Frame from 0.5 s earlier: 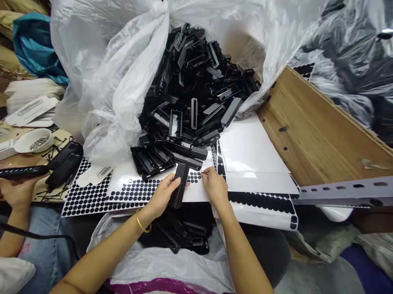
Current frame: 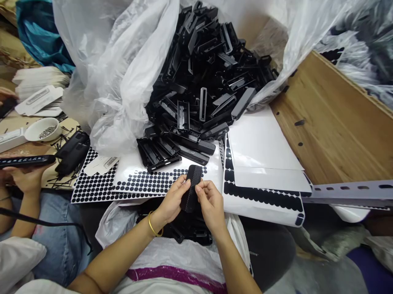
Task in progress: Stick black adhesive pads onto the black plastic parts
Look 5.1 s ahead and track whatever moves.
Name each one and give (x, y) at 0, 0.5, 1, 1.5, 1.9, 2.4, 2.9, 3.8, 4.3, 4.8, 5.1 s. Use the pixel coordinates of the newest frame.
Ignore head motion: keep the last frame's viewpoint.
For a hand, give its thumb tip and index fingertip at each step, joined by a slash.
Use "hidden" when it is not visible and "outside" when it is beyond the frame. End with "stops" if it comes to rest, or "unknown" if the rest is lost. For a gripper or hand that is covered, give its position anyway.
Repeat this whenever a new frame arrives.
sheet of oval black pads: (261, 194) (261, 194) (255, 194) (242, 192) stops
black plastic part: (192, 188) (192, 188) (190, 188) (191, 189) (195, 195) (197, 193) (196, 186) (197, 188) (195, 187) (193, 187) (192, 186)
left hand: (193, 179)/(196, 177) (194, 180)/(198, 179) (192, 179)/(195, 179) (191, 180)/(196, 177) (196, 186)/(201, 182) (197, 186)/(202, 182) (193, 190)/(198, 178) (194, 193)/(199, 178) (192, 192)/(197, 178) (196, 199)/(194, 176) (191, 200)/(193, 178)
right hand: (196, 185)/(197, 190) (197, 187)/(197, 191) (235, 205)/(230, 196) (236, 213)/(236, 205) (282, 231)/(288, 223) (276, 242)/(277, 248) (202, 192)/(205, 200) (199, 193)/(201, 200) (198, 192)/(199, 198) (197, 192)/(196, 197) (201, 190)/(203, 185)

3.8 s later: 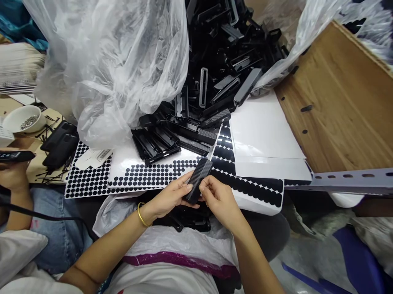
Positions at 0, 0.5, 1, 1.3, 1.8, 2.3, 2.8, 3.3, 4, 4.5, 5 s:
sheet of oval black pads: (243, 183) (243, 183) (243, 183) (243, 183) (246, 183) (254, 186) (257, 182) (258, 181) (257, 181) (261, 177) (261, 183)
left hand: (195, 185)/(200, 170) (193, 184)/(197, 169) (197, 191)/(194, 167) (192, 192)/(193, 169) (184, 176)/(183, 168) (206, 185)/(213, 170) (219, 184)/(227, 173) (219, 184)/(227, 174) (219, 184)/(227, 175) (217, 191)/(226, 173) (160, 157)/(159, 155)
right hand: (201, 185)/(202, 192) (199, 184)/(200, 190) (198, 184)/(197, 189) (202, 182)/(204, 177) (218, 192)/(215, 187) (230, 190)/(232, 180) (234, 185)/(230, 183) (242, 187)/(241, 188) (263, 191)/(258, 190) (268, 188)/(267, 184) (217, 177)/(214, 175)

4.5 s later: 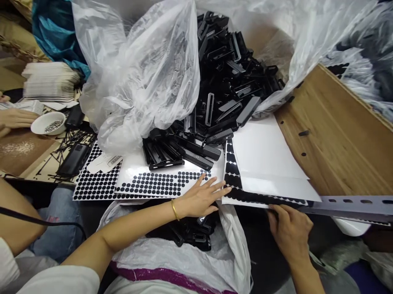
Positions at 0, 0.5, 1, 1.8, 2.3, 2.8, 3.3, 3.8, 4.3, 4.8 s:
sheet of oval black pads: (261, 194) (261, 200) (261, 200) (261, 200) (260, 200) (252, 199) stops
black plastic part: (166, 165) (168, 165) (181, 173) (194, 195) (194, 200) (196, 201) (194, 213) (193, 213) (190, 216) (181, 221)
left hand: (218, 206)/(227, 188) (166, 167)/(165, 165) (182, 178)/(179, 179) (194, 188)/(192, 188) (195, 188)/(192, 194) (199, 189)/(198, 192) (201, 199)/(204, 192) (202, 200)/(203, 193) (202, 204)/(200, 197) (193, 210)/(195, 204)
right hand: (268, 207)/(267, 203) (218, 191)/(216, 188) (207, 181)/(206, 182) (199, 194)/(199, 198) (235, 208)/(231, 206) (219, 206)/(216, 212) (211, 198)/(213, 206) (209, 198)/(210, 205) (205, 198)/(205, 204) (217, 189)/(215, 189)

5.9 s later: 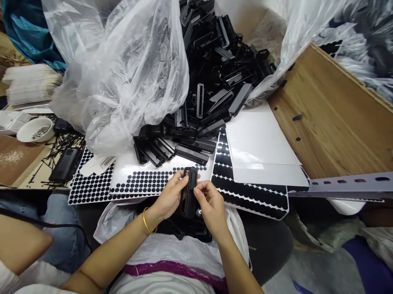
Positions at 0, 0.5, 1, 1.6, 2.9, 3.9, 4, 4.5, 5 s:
black plastic part: (189, 192) (186, 191) (194, 199) (188, 205) (185, 205) hidden hidden hidden hidden
black plastic part: (192, 154) (192, 154) (192, 154) (192, 154) (192, 154) (192, 154) (193, 154) (194, 156) (192, 175)
left hand: (191, 175)/(192, 174) (191, 175)/(190, 175) (197, 180)/(198, 184) (196, 185)/(196, 188) (198, 191)/(196, 190) (186, 158)/(193, 150) (186, 154)/(192, 148) (190, 160)/(187, 152) (191, 173)/(190, 176)
right hand: (196, 187)/(196, 192) (196, 190)/(195, 196) (218, 192)/(215, 197) (204, 189)/(206, 196) (198, 187)/(198, 192) (209, 175)/(206, 175) (208, 173)/(205, 172) (205, 169)/(205, 169) (204, 177)/(204, 182)

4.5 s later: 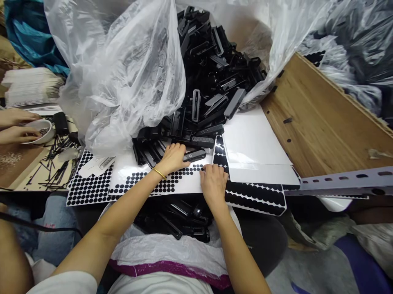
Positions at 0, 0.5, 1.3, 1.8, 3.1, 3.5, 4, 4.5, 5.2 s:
black plastic part: (191, 156) (189, 173) (190, 185) (188, 186) (193, 187) (192, 186) (191, 185) hidden hidden
left hand: (187, 161)/(185, 153) (188, 172)/(187, 175) (191, 183)/(191, 184) (191, 181)/(190, 183) (194, 188)/(198, 181) (191, 190)/(196, 179) (195, 199)/(198, 176) (180, 164)/(177, 162) (181, 170)/(184, 175)
right hand: (202, 169)/(202, 169) (201, 177)/(201, 181) (195, 183)/(195, 187) (225, 190)/(224, 190) (194, 190)/(196, 197) (194, 190)/(194, 196) (192, 189)/(192, 194) (205, 179)/(202, 180) (195, 175)/(195, 180)

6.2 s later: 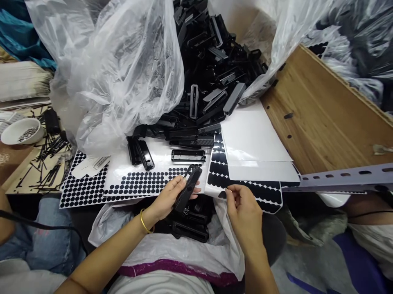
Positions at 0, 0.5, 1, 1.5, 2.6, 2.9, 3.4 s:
black plastic part: (187, 189) (193, 198) (191, 202) (188, 204) hidden hidden hidden
black plastic part: (188, 156) (188, 156) (188, 156) (188, 156) (185, 166) (188, 182) (186, 184)
left hand: (189, 178)/(192, 184) (197, 186)/(200, 184) (196, 189)/(199, 182) (199, 191)/(195, 184) (187, 163)/(185, 168) (189, 175)/(190, 174) (188, 178)/(186, 179)
right hand: (225, 188)/(224, 188) (211, 189)/(209, 194) (204, 184)/(205, 191) (199, 184)/(199, 189) (200, 166)/(199, 169) (195, 178)/(194, 182) (193, 181)/(192, 184)

